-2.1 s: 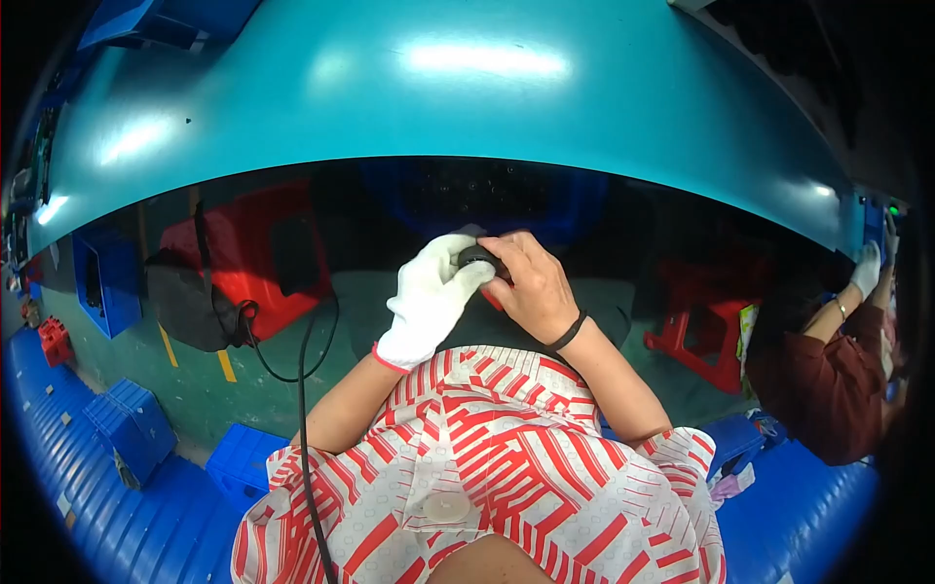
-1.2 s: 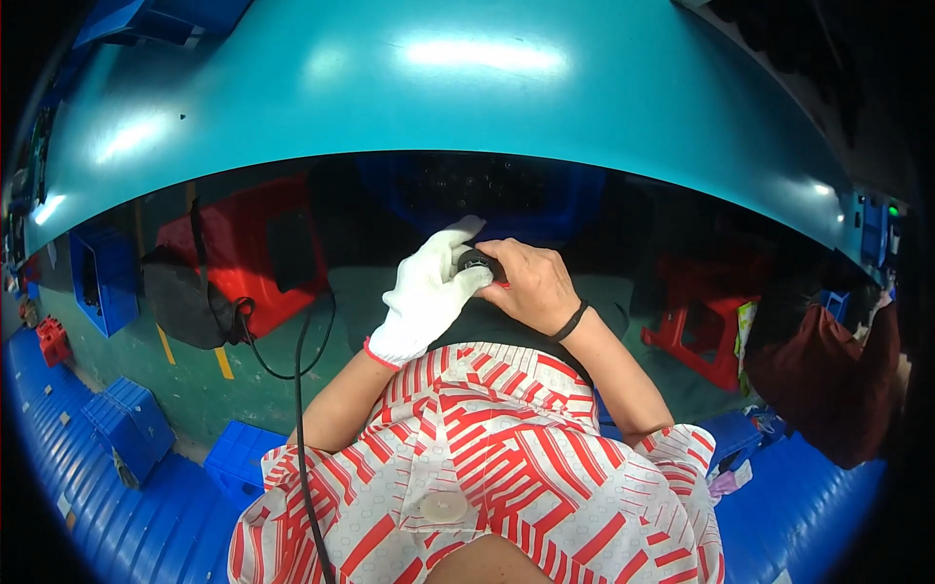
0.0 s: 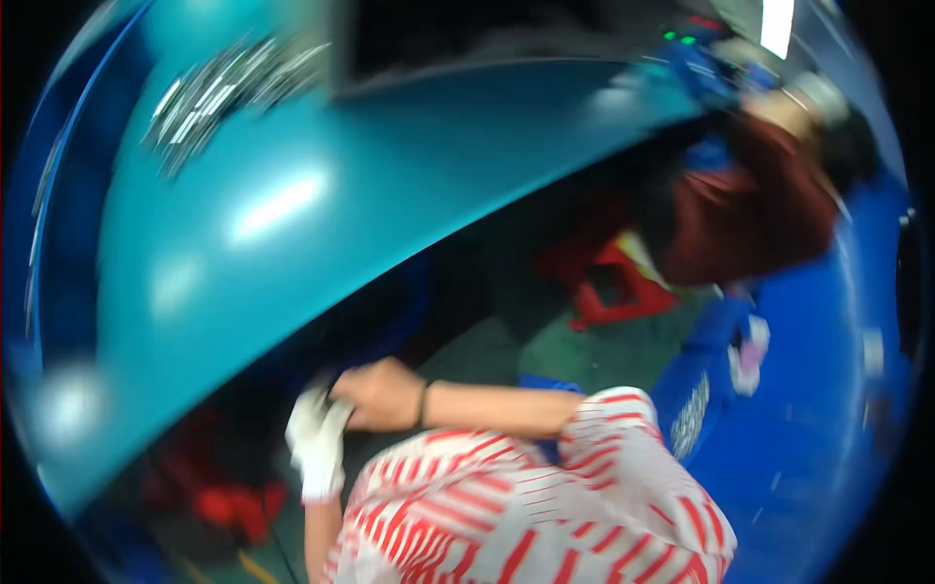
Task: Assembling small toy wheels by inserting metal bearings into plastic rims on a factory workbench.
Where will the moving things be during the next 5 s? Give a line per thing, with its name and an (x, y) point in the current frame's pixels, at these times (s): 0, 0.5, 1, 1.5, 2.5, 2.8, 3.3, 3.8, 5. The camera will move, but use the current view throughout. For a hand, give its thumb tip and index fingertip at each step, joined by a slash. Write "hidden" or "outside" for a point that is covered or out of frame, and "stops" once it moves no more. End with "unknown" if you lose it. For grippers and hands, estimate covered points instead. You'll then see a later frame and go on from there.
black toy wheel with metal hub: (332, 391) (358, 364) (360, 363) (355, 361) (374, 365) (371, 370) (371, 373) (356, 370) (356, 368)
left hand: (350, 405)/(329, 383) (378, 376)/(377, 359) (377, 378)/(368, 354) (367, 371)/(364, 356) (382, 368)/(377, 345) (379, 370)/(376, 350) (382, 375)/(377, 351) (376, 379)/(367, 359) (371, 374)/(362, 358)
right hand: (343, 421)/(343, 397) (367, 393)/(369, 360) (375, 394)/(372, 370) (372, 394)/(354, 359) (386, 386)/(373, 350) (384, 389)/(374, 360) (383, 389)/(384, 370) (376, 390)/(368, 368) (369, 395)/(361, 363)

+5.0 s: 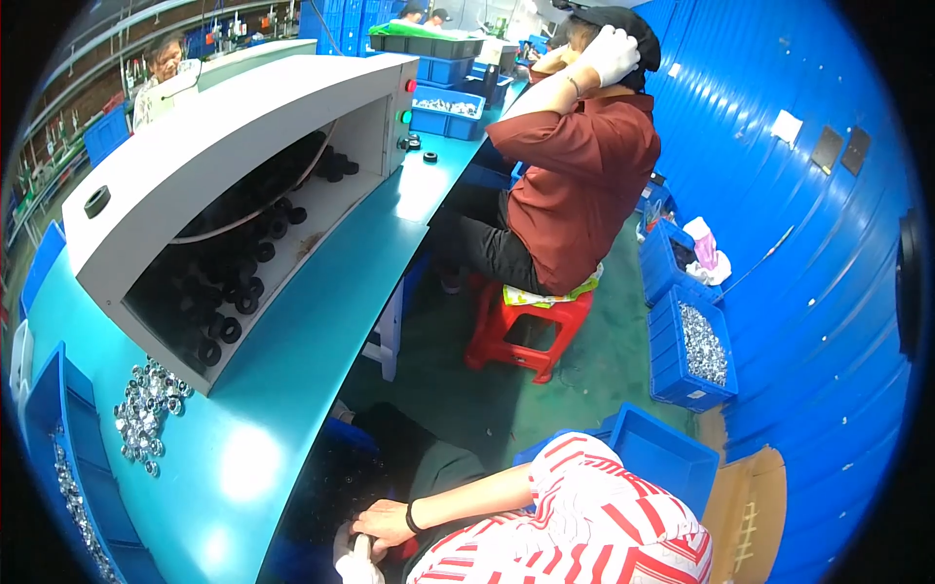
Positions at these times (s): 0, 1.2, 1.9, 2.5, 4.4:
black toy wheel with metal hub: (356, 537) (365, 543) (356, 542) (348, 562) (357, 554)
left hand: (364, 536)/(355, 529) (385, 544)/(376, 534) (366, 546)/(355, 538) (347, 563)/(338, 552) (350, 561)/(343, 549)
right hand: (381, 551)/(361, 532) (388, 554)/(365, 536) (382, 563)/(360, 544) (366, 565)/(334, 551) (373, 558)/(345, 543)

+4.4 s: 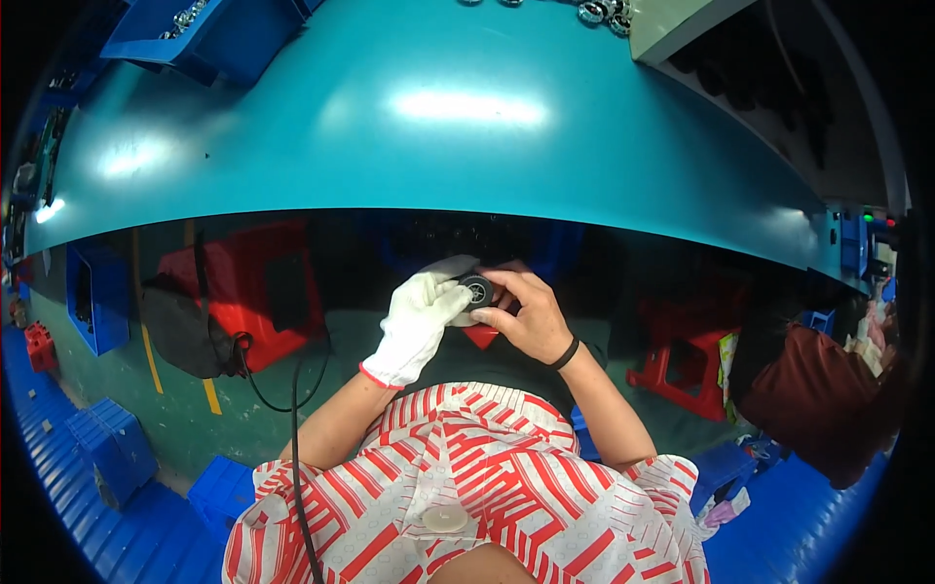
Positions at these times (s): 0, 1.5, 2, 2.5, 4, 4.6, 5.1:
black toy wheel with metal hub: (475, 292) (476, 278) (468, 285) (483, 274) (471, 294) (480, 280) hidden
left hand: (465, 289)/(467, 269) (468, 270)/(474, 267) (461, 278)/(470, 261) (460, 267)/(475, 249) (469, 319)/(459, 262) (448, 300)/(447, 269) (457, 280)/(458, 256)
right hand: (480, 314)/(484, 272) (475, 301)/(481, 262) (469, 305)/(474, 264) (488, 302)/(492, 256) (476, 322)/(482, 276) (481, 301)/(495, 262) (734, 150)/(743, 137)

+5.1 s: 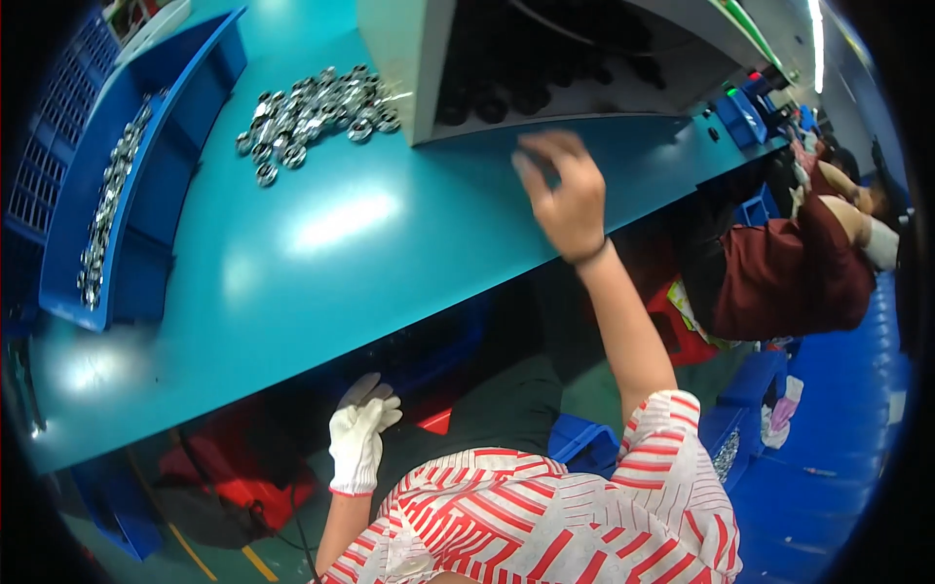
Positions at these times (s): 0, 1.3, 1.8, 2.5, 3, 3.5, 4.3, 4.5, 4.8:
black rubber tire ring: hidden (402, 384) (391, 389) (400, 388) (390, 403) (388, 404) (385, 413) stops
left hand: (377, 402)/(373, 381) (387, 406)/(392, 387) (378, 412)/(386, 389) (380, 396)/(380, 374) (368, 411)/(373, 386) (371, 415)/(369, 388) (384, 424)/(385, 383) (365, 418)/(381, 383) (377, 414)/(379, 390)
right hand: (524, 170)/(525, 152) (409, 406)/(398, 369) (407, 406)/(397, 373) (410, 409)/(400, 371) (406, 418)/(389, 380) (404, 419)/(386, 381) (403, 427)/(386, 391) (399, 430)/(384, 391) (397, 431)/(379, 395)

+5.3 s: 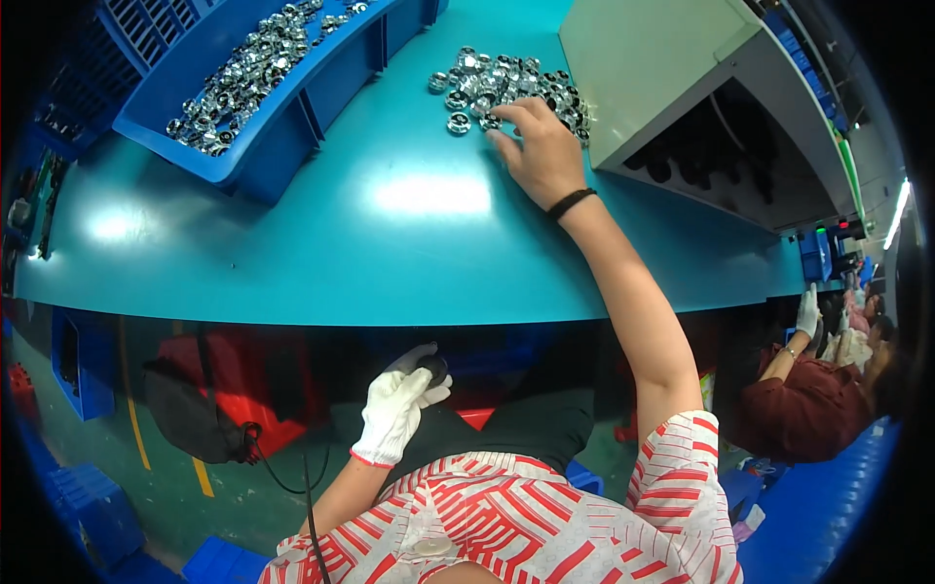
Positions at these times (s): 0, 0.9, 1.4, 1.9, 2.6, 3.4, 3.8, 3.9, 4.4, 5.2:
black rubber tire ring: (432, 369) (467, 382) (470, 386) (462, 386) (447, 385) (443, 387) (451, 372) (452, 382) (471, 380) (462, 388)
shiny metal wheel hub: (491, 121) (469, 393) (474, 394) (465, 392) hidden hidden hidden hidden (470, 381) (462, 392)
left hand: (427, 370)/(433, 350) (455, 386)/(456, 364) (459, 393)/(455, 369) (471, 400)/(457, 367) (447, 389)/(442, 374) (452, 393)/(445, 375) (455, 380)/(454, 363) (455, 387)/(452, 366) (471, 382)/(466, 364) (468, 393)/(457, 369)
right hand: (494, 137)/(499, 117) (478, 401)/(483, 382) (482, 403)/(488, 385) (472, 407)/(473, 370) (455, 395)/(460, 381) (445, 400)/(452, 381) (453, 387)/(460, 364) (452, 396)/(455, 369) (472, 397)/(477, 365) (464, 405)/(469, 372)

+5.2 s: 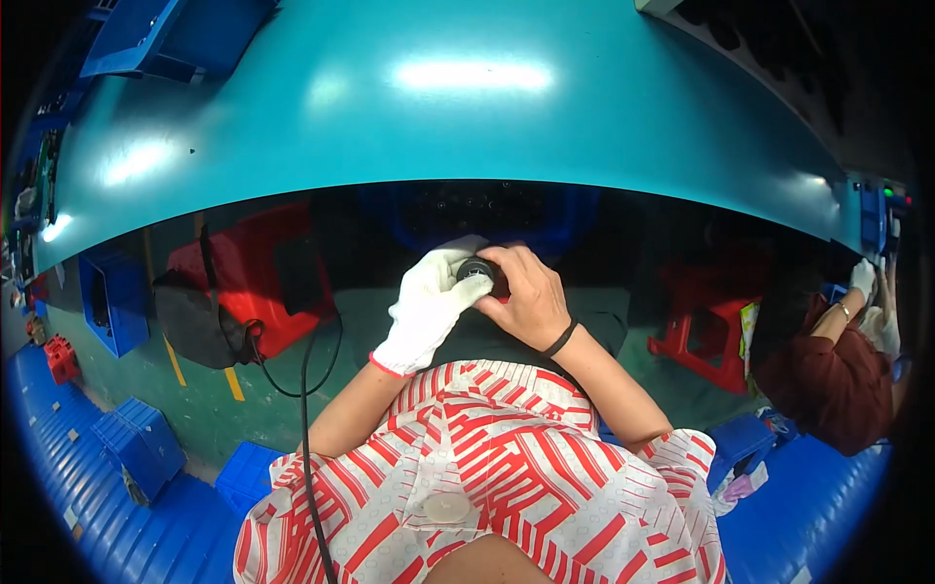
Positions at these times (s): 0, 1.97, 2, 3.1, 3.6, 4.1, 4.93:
left hand: (484, 279)/(474, 249) (461, 267)/(475, 252) (462, 270)/(474, 255) (462, 274)/(465, 255) (473, 285)/(465, 254) stops
right hand: (479, 294)/(487, 253) (490, 284)/(484, 256) (489, 285)/(485, 257) (477, 303)/(477, 262) (486, 288)/(483, 263) (496, 273)/(489, 261) (482, 283)/(482, 268)

